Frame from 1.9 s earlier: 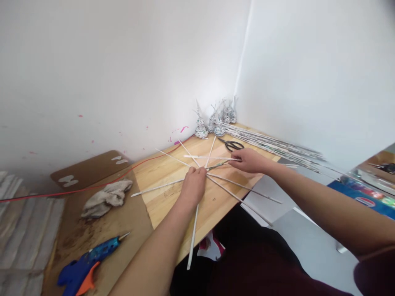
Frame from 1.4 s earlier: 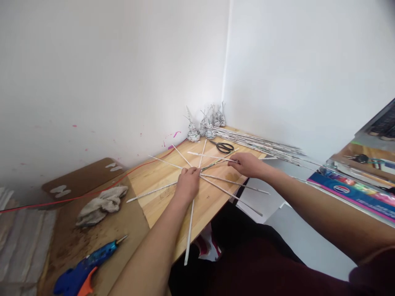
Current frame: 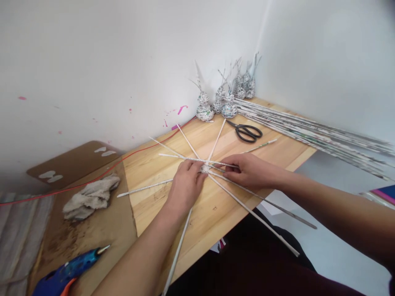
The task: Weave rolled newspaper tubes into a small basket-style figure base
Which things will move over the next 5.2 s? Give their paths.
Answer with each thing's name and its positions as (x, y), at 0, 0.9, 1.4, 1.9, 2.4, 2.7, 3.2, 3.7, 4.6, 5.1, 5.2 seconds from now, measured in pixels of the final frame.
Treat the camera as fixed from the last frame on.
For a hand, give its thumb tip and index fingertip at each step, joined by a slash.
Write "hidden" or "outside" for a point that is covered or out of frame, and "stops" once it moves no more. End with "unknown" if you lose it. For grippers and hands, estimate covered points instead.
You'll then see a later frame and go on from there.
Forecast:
rolled newspaper tube: (253, 169) (260, 163) (262, 166) (264, 163) (267, 165) (269, 167) (270, 167) (270, 164) (266, 161) (256, 133) (254, 130)
left hand: (204, 173)/(206, 164) (204, 173)/(204, 167) (204, 173)/(203, 169) (204, 173)/(204, 167) (204, 173)/(204, 169) (204, 173)/(205, 170) (205, 174)/(205, 173) (205, 174)/(205, 173) (204, 174)/(205, 170) stops
right hand: (225, 173)/(220, 174) (233, 165)/(233, 166) (236, 172)/(242, 172) (240, 164)/(246, 167) (240, 163)/(243, 165) (240, 164)/(237, 164) (248, 166)/(247, 165) (248, 163)/(252, 167) (241, 160)/(242, 162) (231, 138)/(231, 140) (226, 135)/(228, 137)

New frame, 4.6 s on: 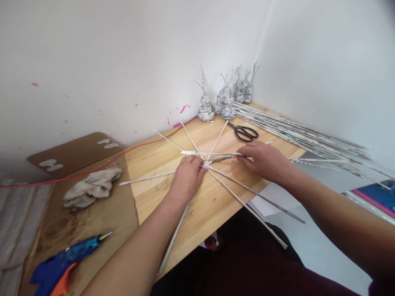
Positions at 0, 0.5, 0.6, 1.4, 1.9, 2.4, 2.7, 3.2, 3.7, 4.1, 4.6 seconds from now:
rolled newspaper tube: (262, 157) (253, 132) (252, 129) (256, 138) (258, 134) (255, 133) (255, 131) (251, 127) (248, 127) stops
right hand: (240, 157)/(240, 159) (231, 136)/(231, 138) (227, 133)/(228, 136) (240, 141)/(230, 141) (247, 141)/(242, 145) (237, 145)/(235, 147) (221, 156)/(218, 155) (221, 150)/(215, 151) stops

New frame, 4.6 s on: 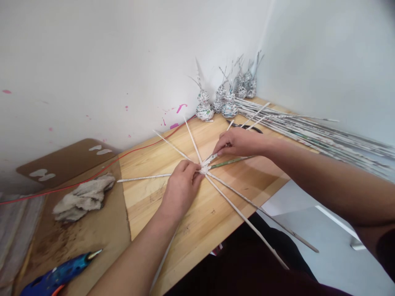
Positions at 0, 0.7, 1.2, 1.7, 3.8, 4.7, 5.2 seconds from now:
rolled newspaper tube: (250, 127) (248, 127) (246, 124) (245, 123) (233, 147) stops
blue hot glue gun: (53, 280) (53, 280) (53, 280) (53, 280) outside outside (257, 126)
right hand: (220, 153)/(214, 155) (219, 154)/(214, 157) (216, 153)/(211, 156) (215, 153)/(209, 156) outside unknown

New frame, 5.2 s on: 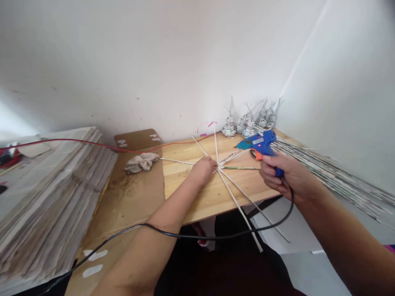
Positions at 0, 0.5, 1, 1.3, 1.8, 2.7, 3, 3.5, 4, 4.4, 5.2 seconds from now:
blue hot glue gun: (260, 142) (253, 157) (237, 160) (236, 160) (235, 162) (235, 162) (234, 164) (232, 144) (76, 157) (106, 192) (101, 201)
right hand: (261, 156)/(269, 161) (252, 171)/(250, 167) (235, 165)/(238, 173) (233, 166)/(239, 174) (233, 167)/(237, 175) (233, 167)/(243, 177) (231, 169)/(239, 177) (231, 148)/(230, 158) (31, 179)/(63, 158) (77, 222)/(85, 214) (194, 152)/(195, 157)

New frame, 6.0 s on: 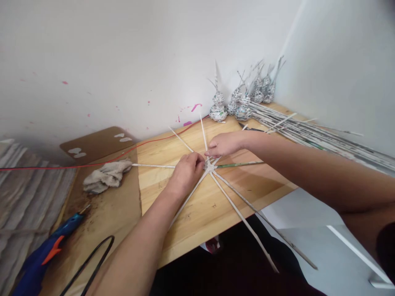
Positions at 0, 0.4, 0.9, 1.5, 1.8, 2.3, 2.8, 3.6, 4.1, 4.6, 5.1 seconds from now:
rolled newspaper tube: (272, 132) (266, 133) (254, 139) (254, 137) (255, 136) (255, 138) (256, 137) (258, 136) (258, 136) (259, 140) (259, 140)
right hand: (206, 157)/(217, 160) (209, 161)/(208, 160) (207, 162)/(205, 160) (210, 161)/(207, 161) (210, 161)/(207, 161) (213, 161)/(209, 162) (213, 161)/(210, 162) (215, 160)/(213, 160) (218, 157)/(214, 160) (213, 161)/(210, 163) (214, 160)/(210, 163)

